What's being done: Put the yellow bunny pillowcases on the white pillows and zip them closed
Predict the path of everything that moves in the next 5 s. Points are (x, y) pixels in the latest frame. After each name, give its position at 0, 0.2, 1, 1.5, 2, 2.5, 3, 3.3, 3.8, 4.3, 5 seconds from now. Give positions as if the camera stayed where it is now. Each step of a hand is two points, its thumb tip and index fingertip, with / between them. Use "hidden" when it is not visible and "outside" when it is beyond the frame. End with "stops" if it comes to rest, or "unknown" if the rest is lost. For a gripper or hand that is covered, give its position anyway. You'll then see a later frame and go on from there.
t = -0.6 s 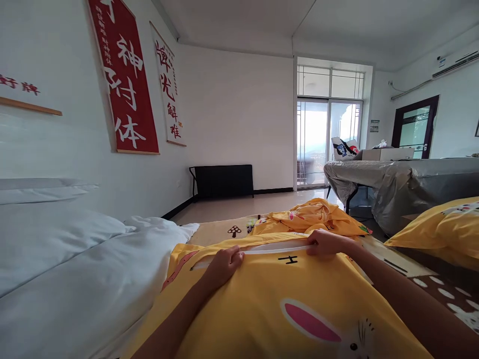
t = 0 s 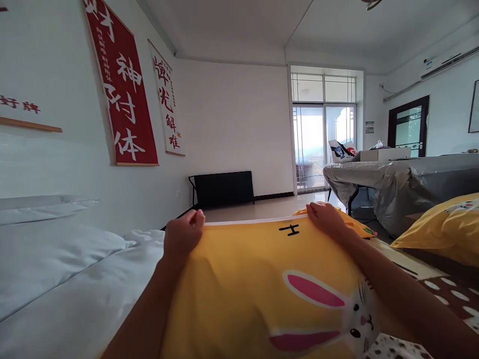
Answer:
pillow in yellow bunny pillowcase: (258, 279) (249, 246) (260, 256) (259, 253) (260, 253) (261, 255) (260, 257) (261, 257) (259, 258) (260, 257) (266, 259)
left hand: (198, 216)/(194, 232) (165, 229)/(173, 239) (219, 262)/(220, 250) (218, 260)/(219, 262) (221, 269)/(217, 281) (248, 266)/(252, 256) (246, 262)/(248, 269) (248, 269)/(247, 279) (233, 277)/(235, 282) (198, 281)/(200, 285) (193, 283)/(189, 294)
right hand: (309, 208)/(312, 217) (329, 196)/(325, 196) (320, 243)/(317, 240) (329, 249)/(325, 248) (331, 247)/(327, 250) (333, 250)/(331, 255) (325, 249)/(322, 250) (299, 265)/(295, 261) (294, 275)/(290, 278) (293, 274)/(290, 275) (196, 297)/(198, 296)

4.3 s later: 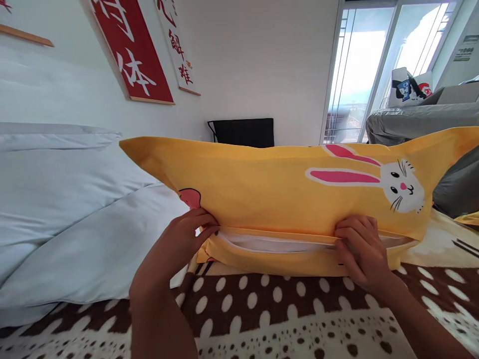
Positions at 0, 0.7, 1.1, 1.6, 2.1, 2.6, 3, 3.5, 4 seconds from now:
pillow in yellow bunny pillowcase: (288, 209) (291, 212) (296, 208) (295, 208) (298, 209) (301, 208) (302, 209) (297, 209) (296, 207)
left hand: (216, 226)/(219, 229) (211, 229)/(207, 238) (217, 224)/(214, 232) (218, 221)/(216, 230) (220, 221)/(216, 230) (221, 225)/(221, 219) (221, 225)/(222, 229) (214, 223)/(217, 221) (234, 207)/(235, 213)
right hand: (340, 240)/(336, 241) (215, 241)/(218, 240) (219, 232)/(222, 237) (224, 230)/(223, 238) (230, 228)/(229, 238) (229, 227)/(228, 237) (230, 228)/(228, 234) (245, 224)/(243, 237) (246, 225)/(244, 236)

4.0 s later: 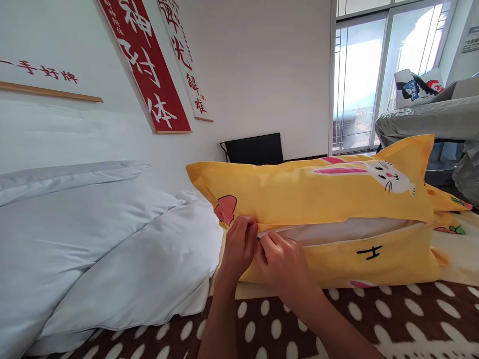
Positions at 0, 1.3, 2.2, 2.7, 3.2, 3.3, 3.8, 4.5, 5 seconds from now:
left hand: (253, 226)/(254, 232) (252, 227)/(252, 235) (249, 227)/(250, 235) (247, 227)/(250, 233) (305, 236)/(312, 224) (330, 242)/(342, 231) (341, 224)/(352, 229) (340, 218)/(339, 229) (338, 215)/(333, 228)
right hand: (265, 243)/(264, 255) (306, 252)/(299, 255) (334, 238)/(330, 248) (347, 238)/(343, 248) (365, 241)/(362, 250) (365, 241)/(363, 250) (366, 233)/(359, 236) (372, 229)/(369, 237) (381, 223)/(378, 229)

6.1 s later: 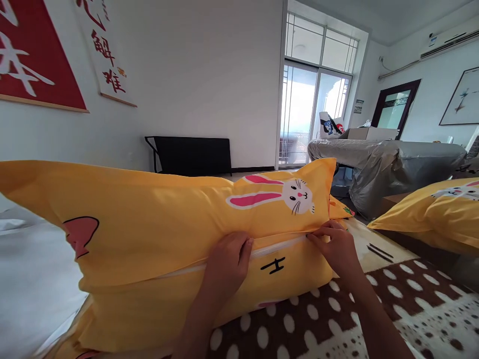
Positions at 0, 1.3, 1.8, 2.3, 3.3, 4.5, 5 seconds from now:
right hand: (310, 232)/(311, 238) (317, 232)/(318, 238) (314, 231)/(314, 236) (313, 234)/(314, 242) (313, 234)/(315, 243) (318, 234)/(319, 241) (318, 234)/(319, 243)

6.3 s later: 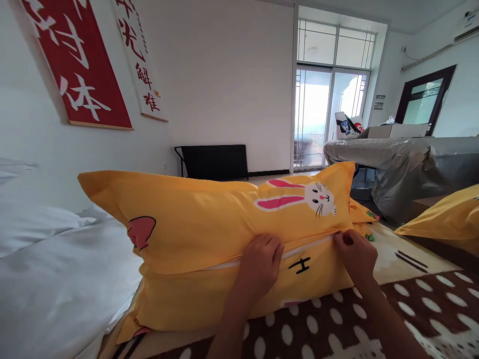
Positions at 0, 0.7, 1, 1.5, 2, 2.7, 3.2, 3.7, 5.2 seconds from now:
pillow in yellow bunny pillowcase: (241, 249) (241, 248) (242, 249) (242, 251) (248, 249) (250, 250) (226, 327) (246, 334) (248, 316)
left hand: (280, 245)/(278, 258) (275, 242)/(270, 257) (275, 242)/(272, 257) (275, 242)/(272, 257) (281, 253)/(284, 264) (162, 231)/(171, 235) (98, 198)/(98, 209) (141, 272)/(145, 276) (163, 270)/(170, 263)
right hand: (341, 232)/(345, 244) (334, 234)/(334, 233) (334, 235)/(335, 235) (338, 235)/(333, 234) (341, 236)/(340, 235) (333, 235)/(329, 234) (351, 196)/(346, 199) (331, 231)/(327, 233) (319, 251)/(319, 255)

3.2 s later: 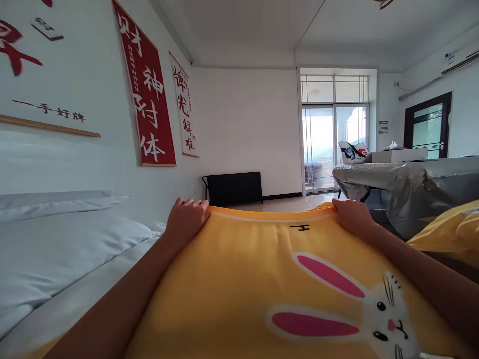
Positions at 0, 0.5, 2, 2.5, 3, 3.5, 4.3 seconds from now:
pillow in yellow bunny pillowcase: (266, 279) (275, 301) (274, 299) (273, 309) (277, 288) (281, 316) (283, 308)
left hand: (207, 209)/(203, 215) (213, 255)/(212, 260) (217, 261)/(220, 259) (225, 272)/(219, 271) (200, 219)/(199, 225) (235, 284)/(229, 284) (235, 249)/(235, 253)
right hand: (338, 208)/(337, 211) (332, 236)/(329, 238) (325, 253)/(326, 258) (330, 262)/(329, 265) (349, 207)/(347, 206) (330, 270)/(332, 276) (322, 237)/(322, 240)

